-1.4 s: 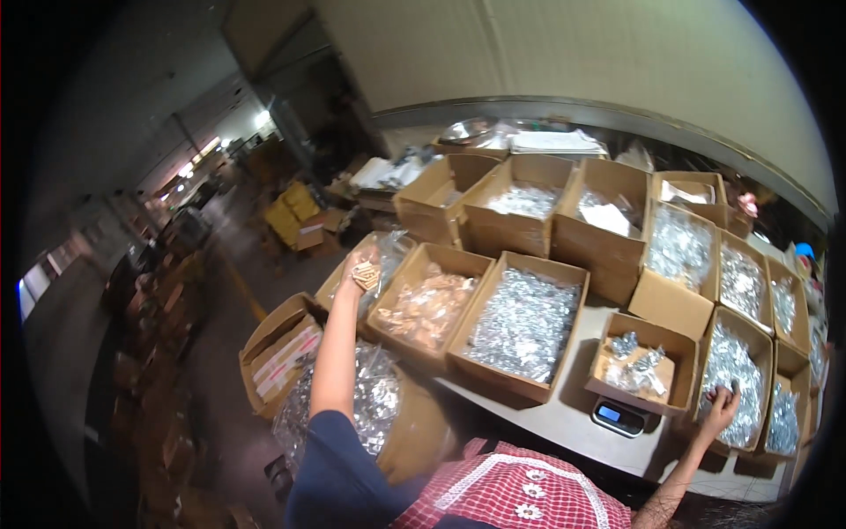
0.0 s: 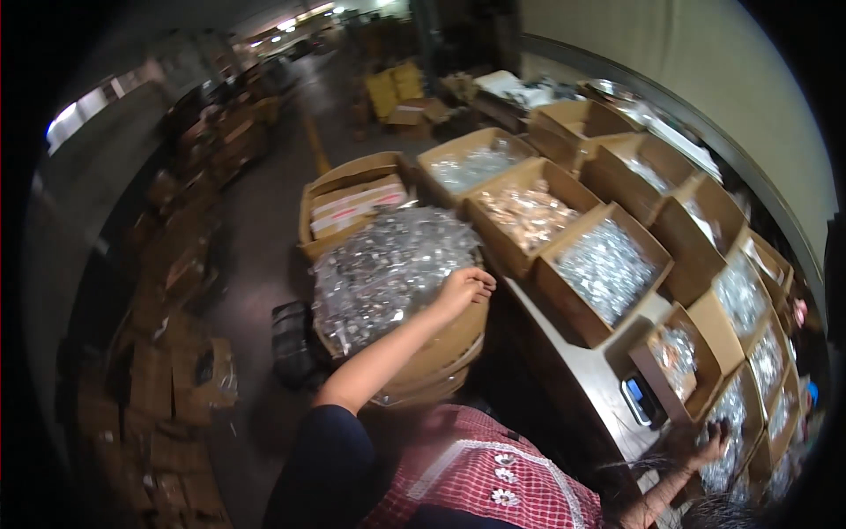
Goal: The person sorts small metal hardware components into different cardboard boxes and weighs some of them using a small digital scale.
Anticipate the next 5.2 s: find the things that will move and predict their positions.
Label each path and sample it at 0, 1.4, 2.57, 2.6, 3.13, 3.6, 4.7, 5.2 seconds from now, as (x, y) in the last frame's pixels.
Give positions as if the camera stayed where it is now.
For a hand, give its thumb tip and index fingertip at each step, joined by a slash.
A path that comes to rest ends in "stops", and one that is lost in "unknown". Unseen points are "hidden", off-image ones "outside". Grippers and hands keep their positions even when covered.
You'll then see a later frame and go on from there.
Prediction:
large clear bag of metal brackets: hidden hidden (466, 320) (473, 323) (538, 398) (612, 391) (686, 351) (686, 351)
large clear bag of metal brackets: hidden (391, 237) (377, 256) (382, 255) hidden hidden hidden hidden
left hand: (484, 285)/(493, 281) (388, 246)/(379, 226) (367, 254)/(360, 241) (374, 255)/(368, 241) (531, 367)/(544, 375) (616, 389)/(627, 367) (620, 310)/(627, 306) (622, 309)/(628, 309)
right hand: (714, 430)/(721, 423) (451, 287)/(460, 273) (488, 319)/(484, 291) (493, 322)/(490, 294) (565, 409)/(563, 391) (627, 423)/(615, 389) (693, 448)/(704, 446) (684, 462)/(689, 457)

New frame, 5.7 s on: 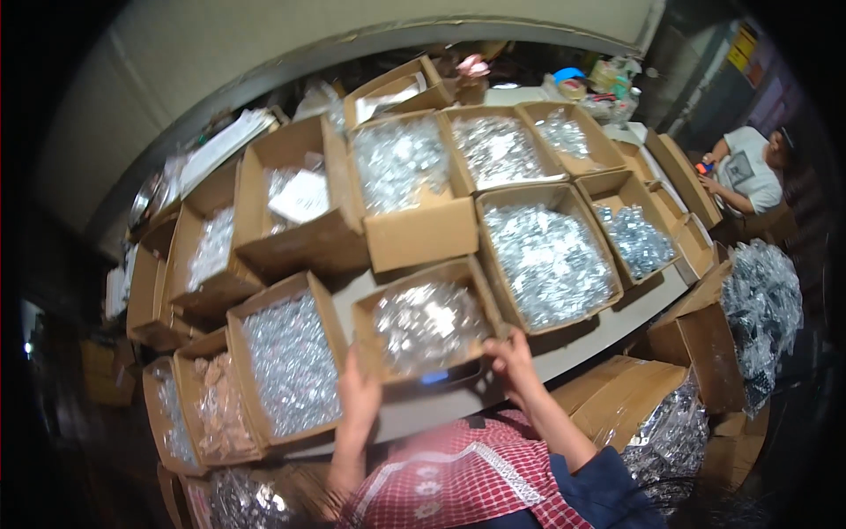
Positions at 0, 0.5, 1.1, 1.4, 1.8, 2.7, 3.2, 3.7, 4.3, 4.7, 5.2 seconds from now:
small cardboard weighing box: (428, 321) (541, 270) (672, 160) (661, 142) (655, 128) (433, 304) (438, 321) stops
large clear bag of metal brackets: (428, 324) (532, 276) (665, 155) (634, 158) stops
bunch of small hardware packets: hidden hidden hidden hidden hidden hidden hidden hidden (146, 234) (257, 220) (280, 164)
left hand: (372, 372)/(354, 339) (406, 305)/(368, 265) (306, 356)/(279, 348) (308, 344)/(282, 337) (316, 338)/(291, 331) (373, 340)/(345, 322) (320, 335)/(304, 306) (173, 286)/(170, 282) (140, 218)/(142, 220) (251, 232)/(248, 234) (284, 155)/(286, 151)
right hand: (496, 341)/(502, 329) (624, 281)/(595, 275) (675, 164)/(697, 167) (658, 152)/(682, 144) (653, 150)/(671, 122) (508, 280)/(498, 270) (511, 284)/(506, 241) (560, 277)/(569, 265) (564, 300)/(569, 282) (578, 294)/(583, 285) (570, 295)/(576, 286)

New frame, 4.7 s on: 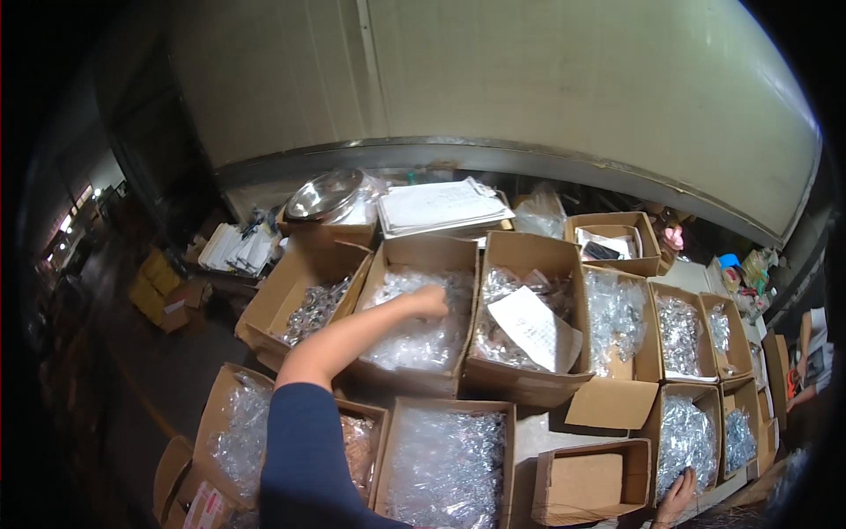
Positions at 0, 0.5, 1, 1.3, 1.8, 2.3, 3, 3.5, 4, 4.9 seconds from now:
bunch of small hardware packets: (448, 302) (510, 268) (542, 271) (581, 447) (558, 494) stops
bunch of clear screw packets: hidden hidden hidden hidden hidden (657, 310) (699, 319) (702, 332) (720, 383) (613, 489)
left hand: (446, 316)/(439, 314) (528, 267)/(525, 260) (565, 263)/(558, 274) (615, 446)/(597, 443) (620, 344)/(614, 331) (661, 308)/(660, 296) (712, 314)/(706, 309) (709, 325)/(706, 326) (725, 362)/(717, 366) (600, 453)/(593, 439)
right hand: (683, 479)/(688, 472) (681, 480)/(687, 473) (678, 482)/(683, 475) (679, 478)/(684, 471) (681, 478)/(689, 464) (700, 470)/(702, 460) (688, 472)/(688, 464) (692, 470)/(693, 461) (709, 461)/(709, 453) (736, 395)/(732, 379)

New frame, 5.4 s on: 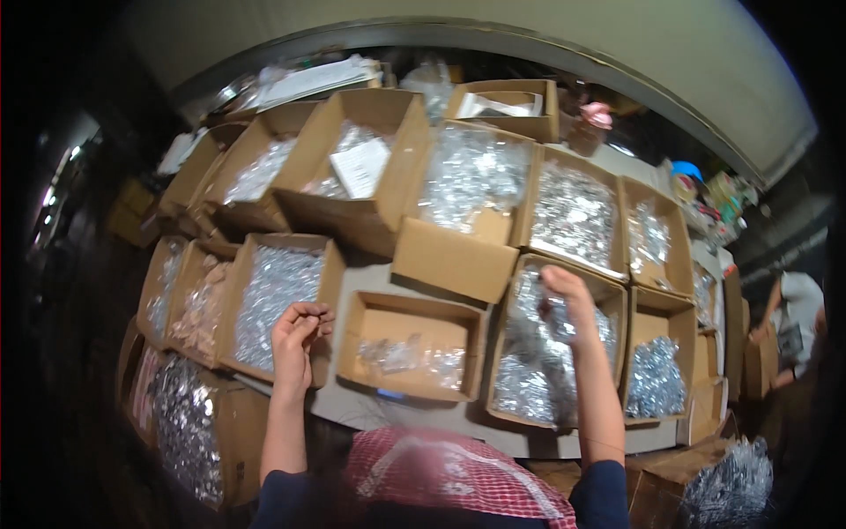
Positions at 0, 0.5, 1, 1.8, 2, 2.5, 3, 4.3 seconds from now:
small packet of bluish screws: (555, 312) (403, 325) (403, 325) (403, 325) (403, 325) hidden hidden hidden
bunch of dowel and hardware packets: hidden hidden hidden (234, 268) (197, 263) (186, 278) (149, 275) hidden
left hand: (317, 317)/(320, 310) (297, 262)/(284, 248) (309, 252)/(301, 245) (235, 275)/(235, 267) (192, 256)/(197, 256) (186, 277)/(182, 274) (146, 274)/(146, 277) (245, 441)/(248, 434)
right hand: (543, 274)/(539, 281) (450, 312)/(451, 308) (554, 364)/(563, 357) (556, 366)/(569, 354) (560, 368)/(574, 357) (553, 361)/(567, 358) (556, 365)/(563, 365) (516, 421)/(533, 387)

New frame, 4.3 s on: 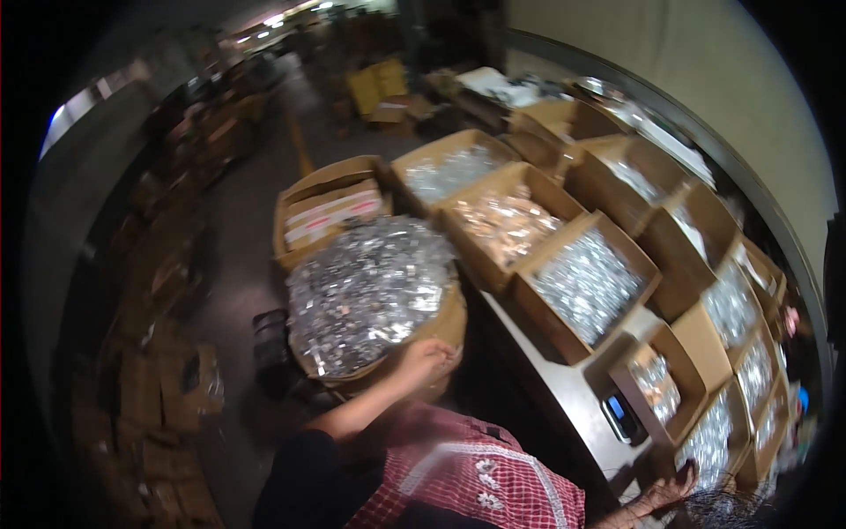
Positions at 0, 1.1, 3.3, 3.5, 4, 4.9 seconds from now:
large clear bag of metal brackets: hidden (357, 219) (682, 385) (666, 388) (666, 388) (658, 397)
left hand: (448, 355)/(456, 351) (336, 200)/(342, 205) (701, 350)/(695, 354) (675, 328)/(677, 329) (632, 277)/(633, 275) (616, 352)/(634, 327)
right hand: (676, 478)/(692, 462) (476, 342)/(473, 337) (660, 510)/(659, 503) outside (644, 506)/(644, 503) (656, 458)/(662, 444)

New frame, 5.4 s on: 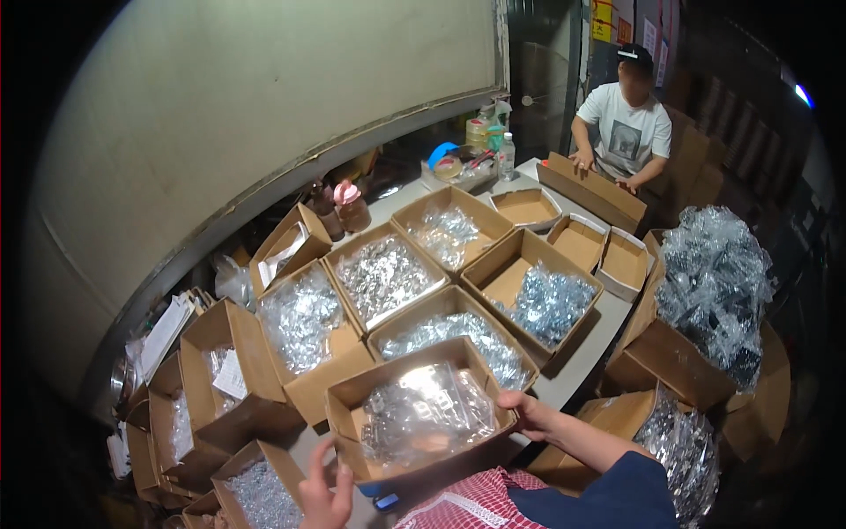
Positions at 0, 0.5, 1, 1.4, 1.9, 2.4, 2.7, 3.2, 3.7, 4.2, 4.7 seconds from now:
small cardboard weighing box: (420, 417) (548, 195) (550, 185) (529, 179) (567, 170) (478, 227) (374, 409) (393, 439) (425, 428) stops
large clear bag of metal brackets: (426, 414) (551, 190) (522, 207) (522, 207) (522, 207) (522, 207) (522, 207) (522, 207) hidden hidden hidden
small clear hardware packet: hidden hidden hidden hidden hidden hidden hidden hidden hidden (172, 448) (142, 446)
left hand: (340, 469)/(328, 442) (272, 458)/(259, 454) (284, 453)/(272, 455) (289, 452)/(279, 453) (296, 460)/(288, 459) (333, 455)/(312, 442) (324, 458)/(298, 448) (337, 488)/(318, 480) (159, 441)/(158, 437) (180, 458)/(180, 455) (131, 425)/(134, 428)
right hand: (498, 399)/(479, 391) (581, 211)/(579, 209) (550, 197)/(571, 178) (531, 195)/(545, 166) (563, 178)/(583, 155) (541, 221)/(526, 196) (444, 356)/(435, 343) (453, 358)/(456, 345) (472, 381)/(474, 369) (464, 382)/(466, 370) (462, 379)/(464, 369)

